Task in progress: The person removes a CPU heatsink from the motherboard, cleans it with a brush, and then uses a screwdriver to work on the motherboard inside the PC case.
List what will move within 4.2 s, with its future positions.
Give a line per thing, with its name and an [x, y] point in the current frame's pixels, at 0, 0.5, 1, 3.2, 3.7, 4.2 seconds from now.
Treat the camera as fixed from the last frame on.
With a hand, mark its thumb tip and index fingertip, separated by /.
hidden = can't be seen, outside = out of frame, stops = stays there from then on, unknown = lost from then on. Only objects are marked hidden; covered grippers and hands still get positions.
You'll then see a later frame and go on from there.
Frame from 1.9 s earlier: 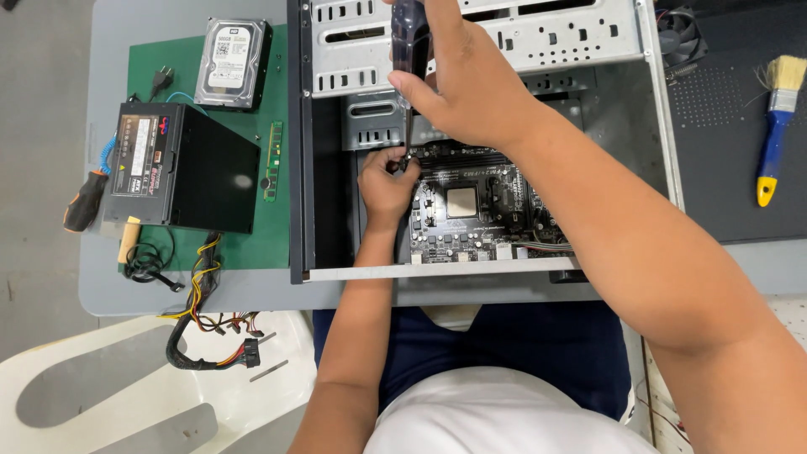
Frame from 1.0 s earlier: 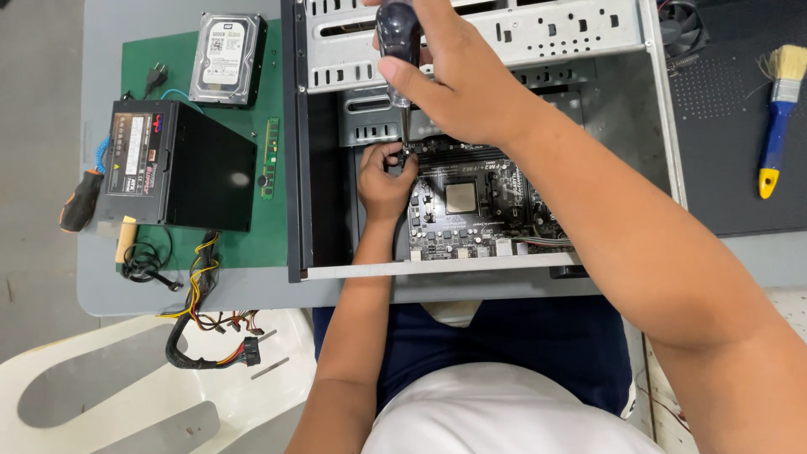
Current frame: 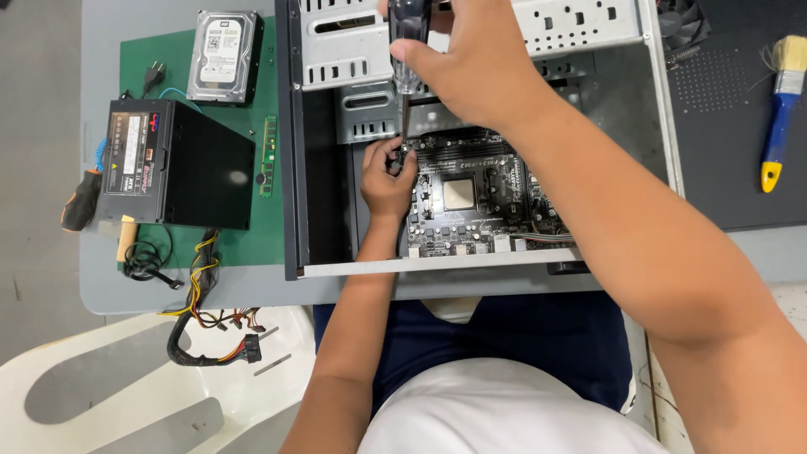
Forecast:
long screwdriver with clear dark handle: [406, 73] [399, 64] [404, 59] hidden hidden outside
left hand: [410, 153]/[402, 140] [410, 154]/[401, 143] [414, 155]/[403, 147] [226, 250]/[229, 239] [665, 143]/[665, 126] [741, 136]/[708, 120]
right hand: [399, 41]/[392, 8] [382, 66]/[406, 6] [388, 68]/outside unknown

